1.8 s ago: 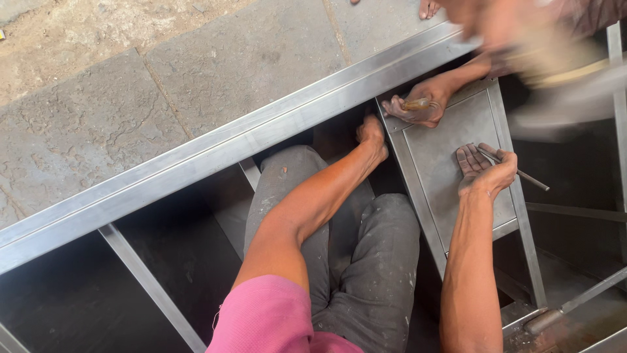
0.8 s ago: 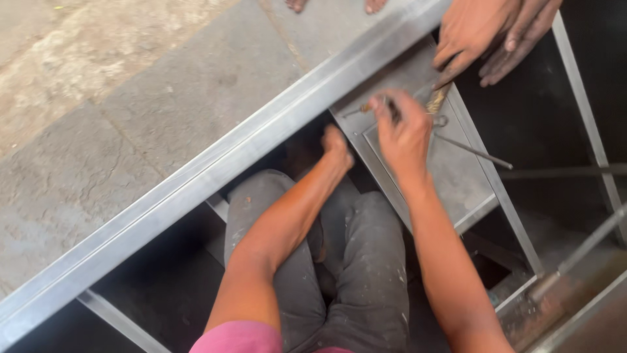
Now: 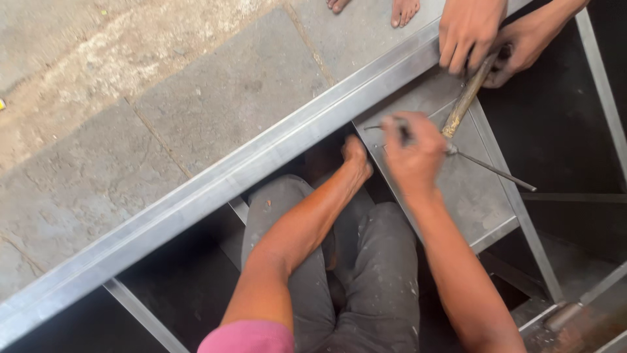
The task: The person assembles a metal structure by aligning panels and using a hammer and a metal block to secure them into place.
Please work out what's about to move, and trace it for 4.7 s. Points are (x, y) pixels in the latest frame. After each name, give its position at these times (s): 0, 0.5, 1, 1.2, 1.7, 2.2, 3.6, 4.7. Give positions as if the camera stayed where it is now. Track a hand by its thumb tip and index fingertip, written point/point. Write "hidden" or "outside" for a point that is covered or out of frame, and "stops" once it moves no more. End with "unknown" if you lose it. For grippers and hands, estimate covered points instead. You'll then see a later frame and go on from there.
ball-peen hammer with wooden handle: (467, 100) (467, 100) (467, 100) (467, 100) (486, 225) (410, 213) (447, 225) (437, 209)
small yellow-handled screwdriver: (388, 126) (436, 202) (455, 248) (444, 229) (446, 194) stops
rectangular metal block: hidden hidden hidden hidden hidden hidden (333, 156) (277, 337)
left hand: (354, 129)/(362, 127) (353, 127)/(361, 126) (348, 129)/(356, 129) (350, 124)/(358, 123) (343, 124)/(349, 124) (345, 121)/(351, 121) (320, 139)/(325, 137) outside/(289, 316)
right hand: (381, 122)/(385, 120) (462, 175)/(456, 179) (460, 218)/(461, 215) (435, 211)/(451, 198) (495, 227)/(477, 205) (409, 247)/(420, 203) (420, 219)/(434, 206) (380, 137)/(385, 136)

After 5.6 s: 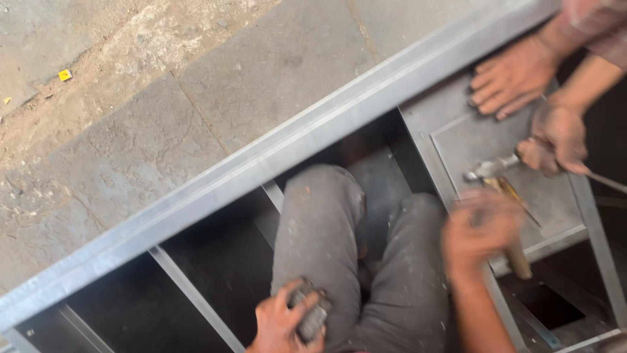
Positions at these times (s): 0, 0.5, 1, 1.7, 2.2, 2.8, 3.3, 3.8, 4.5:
rectangular metal block: (309, 314) hidden hidden (287, 300) (285, 304) (280, 309) (280, 306) (289, 315) (370, 144)
right hand: (457, 188)/(468, 185) (348, 111)/(354, 108) (343, 152)/(345, 150) (392, 113)/(385, 107) (396, 114)/(387, 109) (394, 118)/(386, 115) (382, 129)/(381, 116) (371, 140)/(366, 129) (453, 242)/(477, 228)

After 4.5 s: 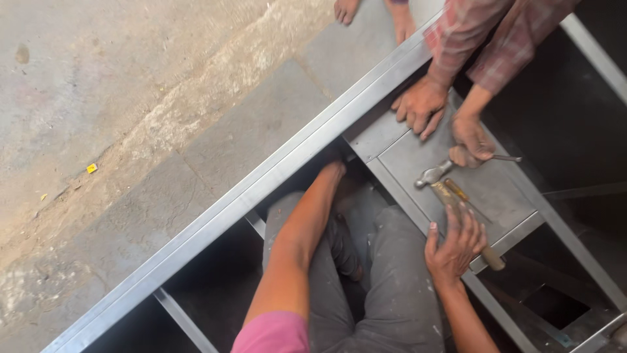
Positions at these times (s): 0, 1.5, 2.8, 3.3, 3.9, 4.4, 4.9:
ball-peen hammer with wooden handle: (461, 217) (414, 179) hidden (585, 181) (551, 184) (402, 159) (405, 144)
rectangular metal block: (348, 158) (368, 144) (370, 144) (370, 149) (376, 142) (374, 138) (375, 136)
left hand: (324, 133)/(340, 127) (347, 122)/(363, 119) (348, 122)/(363, 120) (350, 122)/(364, 121) (352, 124)/(366, 123) stops
right hand: (432, 223)/(449, 206) (386, 202)/(400, 177) (423, 219)/(430, 209) (414, 196)/(428, 188) (408, 181)/(419, 175) (370, 179)/(385, 179) (384, 170)/(398, 173)

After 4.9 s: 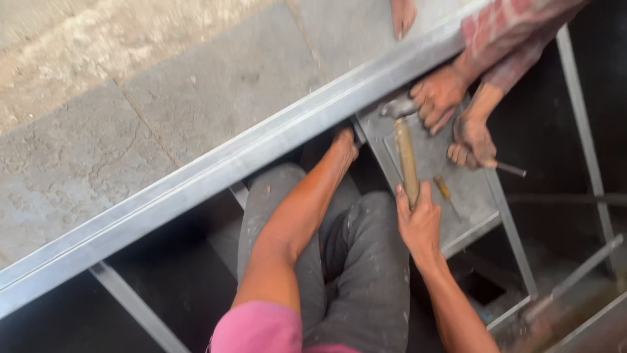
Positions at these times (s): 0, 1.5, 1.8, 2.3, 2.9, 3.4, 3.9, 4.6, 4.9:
ball-peen hammer with wooden handle: (407, 157) (424, 212) (483, 280) (477, 267) (477, 285) stops
small yellow-handled screwdriver: (448, 197) (448, 197) (448, 197) (448, 197) (437, 152) (427, 110) (404, 90) (407, 91) (409, 88)
rectangular metal block: (358, 135) (338, 154) (323, 159) outside outside stops
thin metal rod: (496, 164) (496, 164) (496, 164) (496, 164) (493, 191) (479, 178) (481, 175) (479, 183) (479, 182)
left hand: (345, 123)/(358, 126) (334, 129)/(346, 133) (320, 142)/(330, 148) outside/(286, 349) (427, 227)/(432, 219) (403, 118)/(406, 104) (376, 92)/(389, 75) (395, 97)/(394, 72) (397, 98)/(394, 73)
right hand: (399, 188)/(410, 193) (423, 238)/(435, 240) (469, 302)/(487, 297) (466, 287)/(506, 288) (470, 194)/(481, 181) (463, 164)/(445, 160) (463, 160)/(445, 155) (458, 165)/(443, 161) (457, 164)/(443, 161)

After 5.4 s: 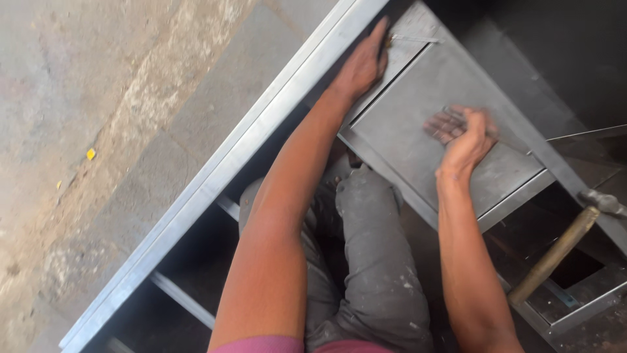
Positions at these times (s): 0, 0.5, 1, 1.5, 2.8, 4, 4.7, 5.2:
ball-peen hammer with wooden handle: (558, 250) (558, 250) (558, 250) (558, 250) (558, 250) (558, 250) outside (553, 47)
small yellow-handled screwdriver: (398, 40) (402, 30) (407, 17) (403, 25) (421, 30) outside (447, 240) (341, 180)
small steel door panel: (446, 132) (452, 133) (467, 159) (450, 140) (429, 141) (519, 210) (539, 222) (539, 222)
thin metal rod: (485, 130) (485, 130) (595, 204) (542, 165) (496, 138) (617, 337) outside outside
left hand: (385, 48)/(383, 17) (379, 40)/(387, 25) (389, 30)/(382, 16) (388, 37)/(381, 21) (411, 37)/(401, 26) (623, 346)/(596, 299) (456, 231)/(472, 217) (337, 187)/(328, 173)
right hand: (467, 107)/(453, 107) (463, 108)/(452, 110) (567, 183)/(547, 167) (510, 136)/(494, 131) (476, 115)/(458, 117) (600, 293)/(584, 284) outside (577, 125)/outside

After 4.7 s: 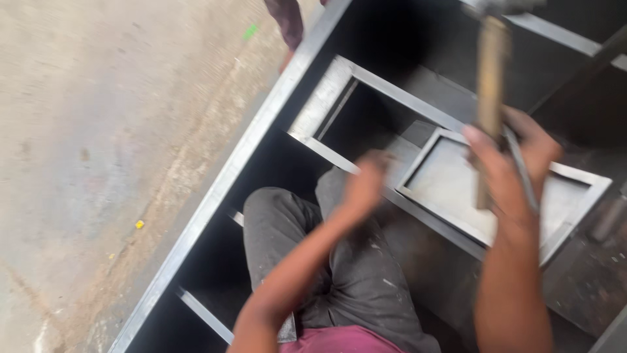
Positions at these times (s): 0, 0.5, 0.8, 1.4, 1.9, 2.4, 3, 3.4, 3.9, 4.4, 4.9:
ball-peen hammer with wooden handle: (492, 93) (367, 42) hidden hidden hidden hidden hidden hidden outside stops
small yellow-handled screwdriver: (367, 172) (298, 154) (293, 160) (273, 137) (307, 117) (332, 76) (362, 26) (332, 41) (349, 35) stops
rectangular metal block: (287, 329) (287, 329) (287, 329) (287, 329) (280, 292) (383, 122) hidden hidden hidden hidden hidden
thin metal rod: (521, 167) (380, 61) (468, 107) hidden hidden hidden hidden hidden hidden hidden hidden
left hand: (383, 174)/(392, 164) (298, 161)/(293, 157) (294, 163)/(291, 159) (277, 137)/(271, 135) (308, 121)/(305, 119) (325, 76)/(322, 61) (349, 39)/(350, 26) (346, 41)/(338, 35) (355, 37)/(349, 27) (358, 46)/(351, 34) (361, 48)/(352, 33)
right hand: (469, 131)/(481, 116) (357, 46)/(386, 20) (430, 130)/(438, 155) (311, 267)/(287, 252) (295, 294)/(271, 265) (407, 114)/(387, 117) (371, 80)/(361, 68) (366, 66)/(354, 60) (370, 64)/(356, 57) (366, 55)/(357, 49) (364, 62)/(354, 54)

